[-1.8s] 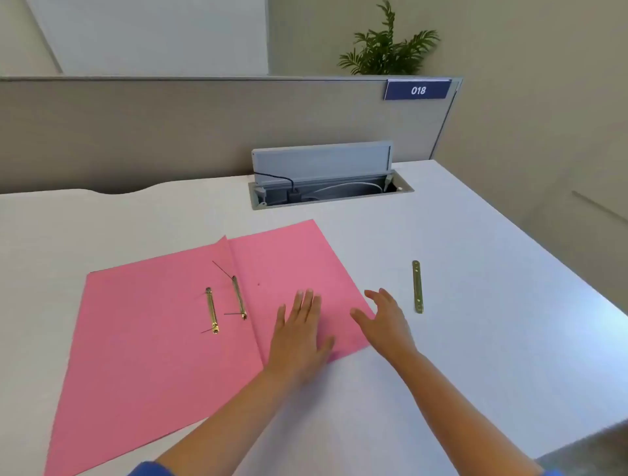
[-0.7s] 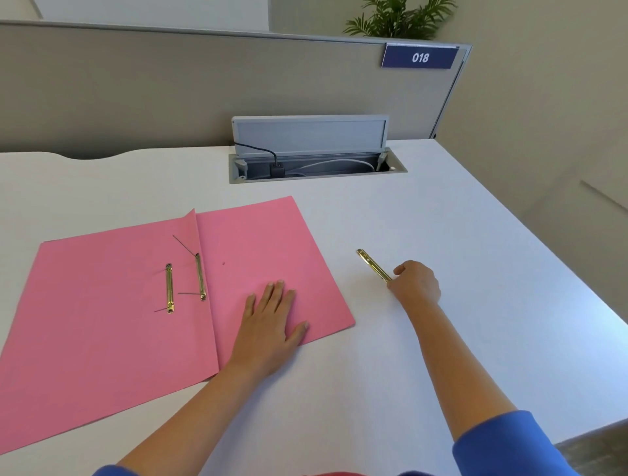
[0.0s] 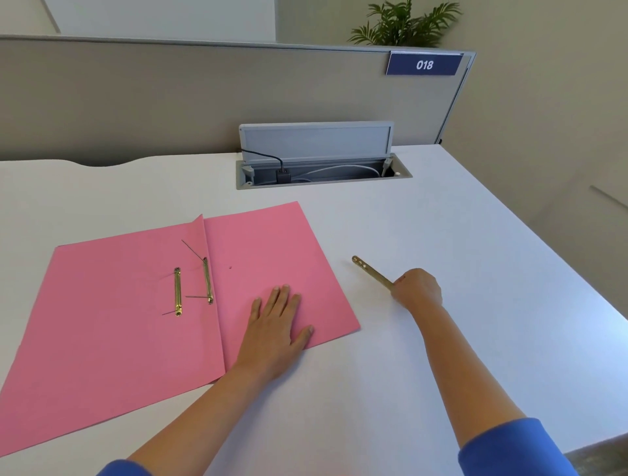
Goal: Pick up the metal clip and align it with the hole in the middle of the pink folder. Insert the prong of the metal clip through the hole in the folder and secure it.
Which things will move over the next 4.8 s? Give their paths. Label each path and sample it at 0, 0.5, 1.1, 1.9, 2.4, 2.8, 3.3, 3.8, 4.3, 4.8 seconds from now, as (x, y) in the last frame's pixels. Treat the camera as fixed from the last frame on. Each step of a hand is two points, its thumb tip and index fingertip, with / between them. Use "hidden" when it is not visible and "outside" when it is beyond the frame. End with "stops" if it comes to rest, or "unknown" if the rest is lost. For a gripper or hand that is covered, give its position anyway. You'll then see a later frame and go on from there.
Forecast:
flat gold metal clip bar: (377, 276) (305, 273) (182, 294) (173, 250) (174, 256) (169, 256) (168, 258) (170, 263) (164, 262) (164, 263)
left hand: (309, 323)/(297, 288) (273, 280)/(271, 272) (196, 294)/(197, 289) (178, 260)/(181, 248) (194, 251)/(201, 247) (196, 252)/(196, 249) (188, 262)/(194, 251) (188, 269)/(188, 265) stops
right hand: (405, 292)/(398, 293) (317, 292)/(318, 290) (207, 298)/(204, 304) (195, 253)/(197, 256) (195, 258)/(196, 262) (196, 259)/(188, 261) (192, 262)/(186, 264) (199, 266)/(199, 269) (201, 299)/(197, 294) (195, 288)/(189, 291)

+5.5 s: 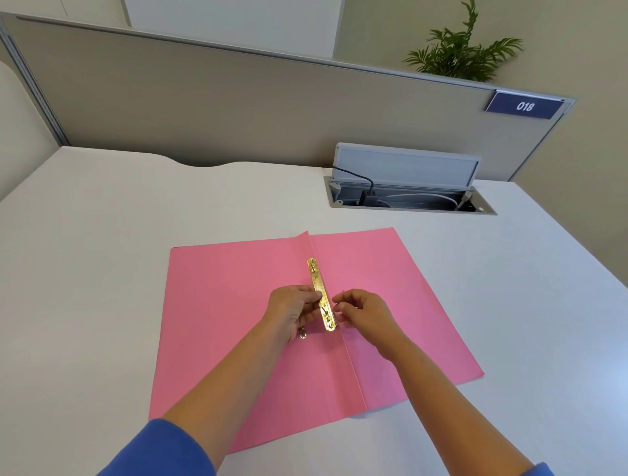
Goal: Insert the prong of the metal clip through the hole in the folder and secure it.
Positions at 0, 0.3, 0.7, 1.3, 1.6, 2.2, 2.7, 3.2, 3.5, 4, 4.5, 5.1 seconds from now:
flat gold metal clip bar: (321, 294) (324, 296) (324, 300) (328, 304) stops
left hand: (321, 299)/(320, 293) (324, 302)/(322, 295) (319, 303)/(320, 299) (325, 306)/(322, 287) (329, 309)/(326, 288) (330, 314)/(325, 289) stops
right hand: (341, 306)/(331, 302) (329, 299)/(326, 306) (329, 307)/(328, 312) (338, 311)/(335, 319) (338, 315)/(335, 316) (339, 301)/(339, 319) (345, 329)/(337, 326) (346, 333)/(338, 330) (348, 335)/(339, 329) (345, 353)/(336, 338) (348, 324)/(341, 316) (322, 279)/(320, 270)

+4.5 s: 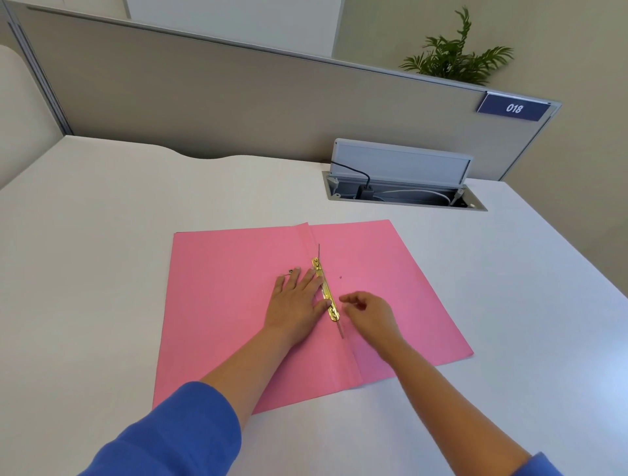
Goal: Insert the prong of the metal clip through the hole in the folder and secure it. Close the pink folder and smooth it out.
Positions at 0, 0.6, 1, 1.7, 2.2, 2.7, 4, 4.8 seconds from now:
pink folder: (314, 308) (314, 308) (314, 308) (314, 308) (314, 308) (314, 308) (323, 317) (357, 298)
left hand: (329, 297)/(321, 273) (328, 297)/(321, 271) (329, 297)/(321, 272) (328, 297)/(321, 272) (328, 297)/(321, 274) (328, 298)/(321, 273) (207, 301)/(178, 296) (267, 196)/(232, 185)
right hand: (345, 305)/(337, 299) (320, 264)/(318, 257) (320, 263)/(321, 262) (314, 262)/(313, 260) (311, 257)/(312, 259) (325, 263)/(324, 257) (395, 352)/(422, 331) (412, 314)/(420, 304)

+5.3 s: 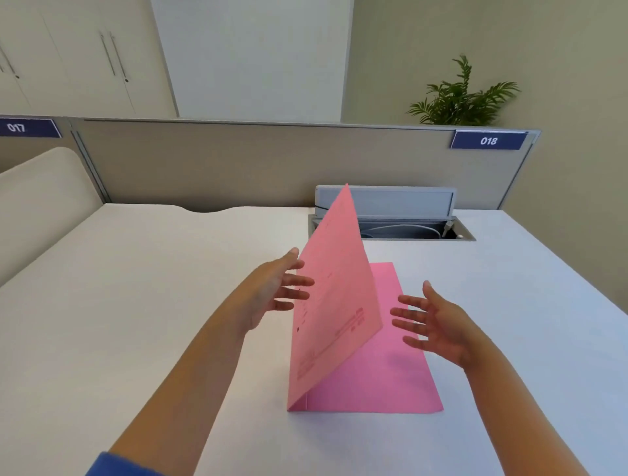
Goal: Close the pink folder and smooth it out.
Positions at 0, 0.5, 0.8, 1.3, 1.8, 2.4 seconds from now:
pink folder: (348, 324) (364, 329) (360, 332) (361, 328) (333, 303) (283, 293)
left hand: (298, 249)/(308, 265) (301, 324)/(293, 327) (303, 331)/(299, 331) (311, 330)/(313, 323) (286, 313)/(283, 298) (227, 310)/(236, 301)
right hand: (423, 283)/(396, 300) (431, 305)/(422, 325) (416, 320)/(422, 330) (411, 322)/(415, 334) (398, 341)/(390, 341) (346, 322)/(342, 321)

